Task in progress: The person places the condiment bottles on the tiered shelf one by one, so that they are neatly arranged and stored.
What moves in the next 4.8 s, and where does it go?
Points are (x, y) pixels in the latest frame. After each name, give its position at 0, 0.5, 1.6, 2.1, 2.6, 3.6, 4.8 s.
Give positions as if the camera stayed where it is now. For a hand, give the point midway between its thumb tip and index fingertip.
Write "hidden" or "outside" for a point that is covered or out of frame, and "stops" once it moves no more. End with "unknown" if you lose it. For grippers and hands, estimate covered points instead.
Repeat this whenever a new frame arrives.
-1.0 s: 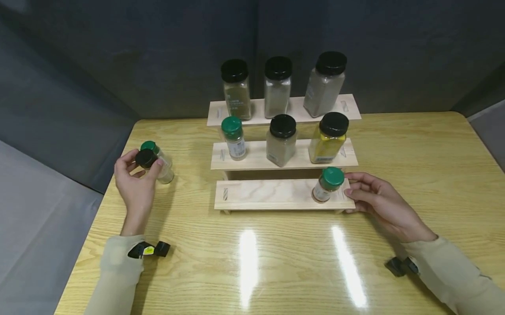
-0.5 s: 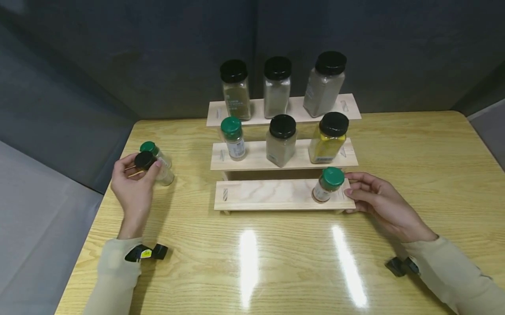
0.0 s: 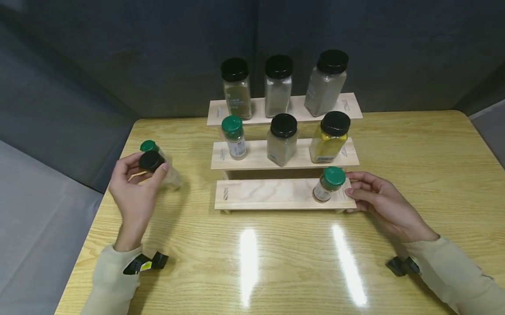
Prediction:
small spice jar with black lid: (161, 170) (188, 173) (256, 179) (275, 178) (285, 179) stops
left hand: (166, 159) (194, 164) (265, 172) (287, 174) (298, 175) (280, 176) (158, 149)

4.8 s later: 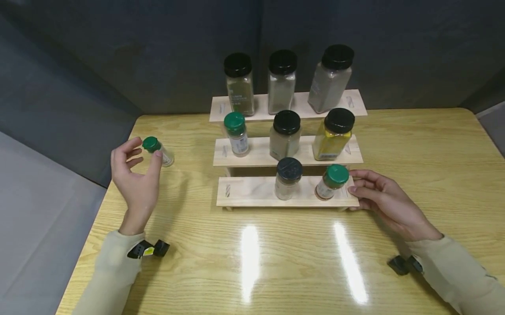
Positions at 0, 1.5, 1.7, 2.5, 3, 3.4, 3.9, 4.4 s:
small spice bottle with green lid: (158, 151) (158, 152) (159, 152) (179, 163) (203, 172) (229, 177) (242, 179) (244, 180)
left hand: (160, 146) (163, 145) (164, 145) (182, 157) (206, 167) (233, 171) (249, 175) (251, 175)

